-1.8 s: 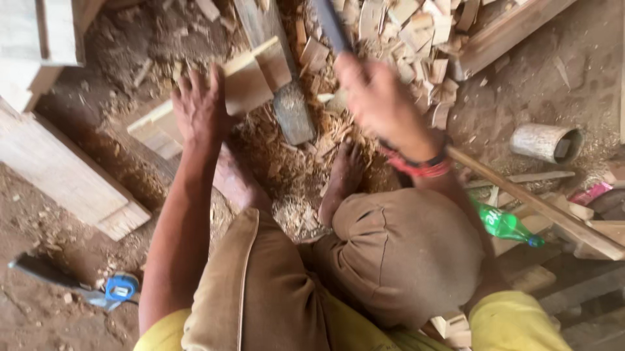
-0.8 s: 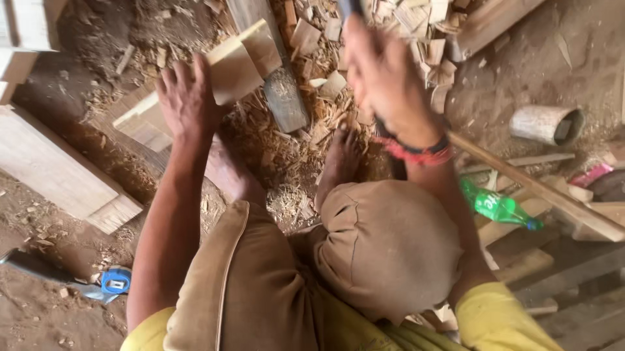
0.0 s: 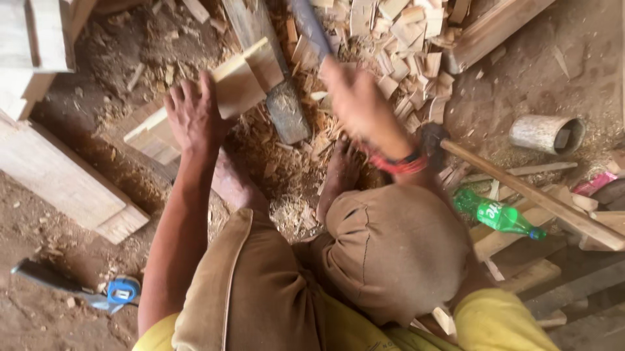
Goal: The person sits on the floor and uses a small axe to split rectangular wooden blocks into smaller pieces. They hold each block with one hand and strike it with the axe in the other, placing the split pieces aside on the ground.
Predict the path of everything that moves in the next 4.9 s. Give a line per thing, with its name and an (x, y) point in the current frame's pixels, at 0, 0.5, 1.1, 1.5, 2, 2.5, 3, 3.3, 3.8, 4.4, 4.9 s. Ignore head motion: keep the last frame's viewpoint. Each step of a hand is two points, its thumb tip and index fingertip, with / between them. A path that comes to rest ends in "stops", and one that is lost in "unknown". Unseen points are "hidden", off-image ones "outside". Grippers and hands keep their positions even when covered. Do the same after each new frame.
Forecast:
small black-handled axe: (312, 31) (346, 20) (340, 22) (318, 38) (291, 78) (294, 112) (308, 120) (314, 117) (322, 123) (322, 126) (315, 122)
notched rectangular wooden block: (206, 101) (210, 103) (210, 100) (211, 103) (207, 103) (205, 119) (207, 132) (210, 124) (193, 105) (194, 109) (207, 123)
left hand: (231, 128)/(203, 71) (234, 127)/(203, 71) (233, 129)/(205, 70) (236, 124)/(206, 67) (229, 129)/(203, 73) (239, 137)/(204, 84) (214, 143)/(200, 95) (227, 148)/(216, 106) (206, 105)/(209, 98) (211, 100)/(205, 91) (218, 119)/(220, 106)
right hand: (331, 68)/(332, 94) (347, 47)/(343, 77) (341, 56)/(341, 81) (340, 72)/(342, 99) (316, 115)/(322, 137) (322, 131)/(314, 138) (329, 154)/(334, 169) (337, 155)/(342, 172) (346, 165)/(351, 179) (346, 164)/(352, 177) (337, 157)/(340, 168)

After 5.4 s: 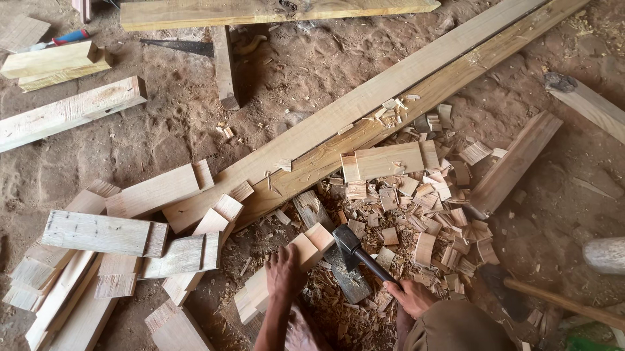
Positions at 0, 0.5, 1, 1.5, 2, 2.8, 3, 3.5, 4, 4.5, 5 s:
small black-handled axe: (363, 256) (358, 252) (363, 255) (363, 252) (340, 235) (341, 206) (334, 230) (344, 211) (357, 207) (364, 205) (363, 210)
left hand: (295, 274)/(292, 245) (303, 283)/(293, 242) (307, 277)/(283, 235) (306, 285)/(295, 240) (307, 281)/(290, 242) (311, 279)/(291, 239) (308, 281)/(290, 239) (307, 283)/(289, 241) (307, 282)/(288, 239) (309, 281)/(289, 239) (311, 278)/(289, 237)
right hand: (386, 284)/(397, 298) (385, 279)/(396, 295) (384, 278)/(400, 291) (389, 279)/(394, 290) (368, 255)/(379, 263) (370, 239)/(383, 252) (362, 250)/(376, 262) (366, 240)/(378, 256) (373, 239)/(381, 253) (377, 229)/(380, 245) (378, 233)/(384, 249)

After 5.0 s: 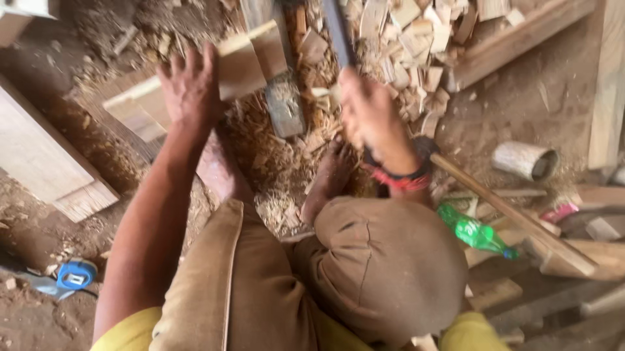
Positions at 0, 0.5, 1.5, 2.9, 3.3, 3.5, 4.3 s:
small black-handled axe: (337, 31) (308, 41) (287, 89) (301, 98) (293, 96) (294, 103) (301, 14)
notched rectangular wooden block: (196, 83) (191, 87) (189, 92) (156, 62) (173, 72) (187, 94) (194, 95)
left hand: (227, 109)/(201, 39) (223, 109)/(199, 39) (225, 114)/(200, 39) (179, 66)/(171, 41) (203, 79)/(188, 58) (215, 103)/(197, 81) (224, 116)/(200, 73)
right hand: (346, 77)/(344, 102) (329, 84)/(330, 107) (311, 128)/(318, 147) (322, 143)/(327, 157) (311, 134)/(313, 148) (309, 134)/(316, 149) (344, 102)/(343, 116)

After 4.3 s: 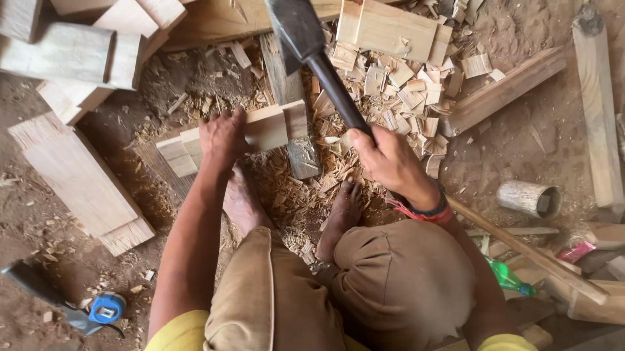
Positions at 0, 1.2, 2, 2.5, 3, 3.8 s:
small black-handled axe: (328, 78) (326, 88) (325, 87) (320, 111) (305, 105) (296, 144)
notched rectangular wooden block: (232, 137) (237, 138) (234, 144) (234, 143) (219, 140) (214, 144)
left hand: (255, 156)/(240, 121) (262, 158)/(244, 120) (254, 158)/(243, 115) (261, 157)/(242, 109) (246, 155)/(234, 109) (244, 158)/(226, 115)
right hand: (359, 140)/(357, 153) (351, 134)/(352, 152) (346, 135)/(347, 153) (337, 143)/(340, 161) (327, 137)/(334, 154) (315, 176)/(319, 182)

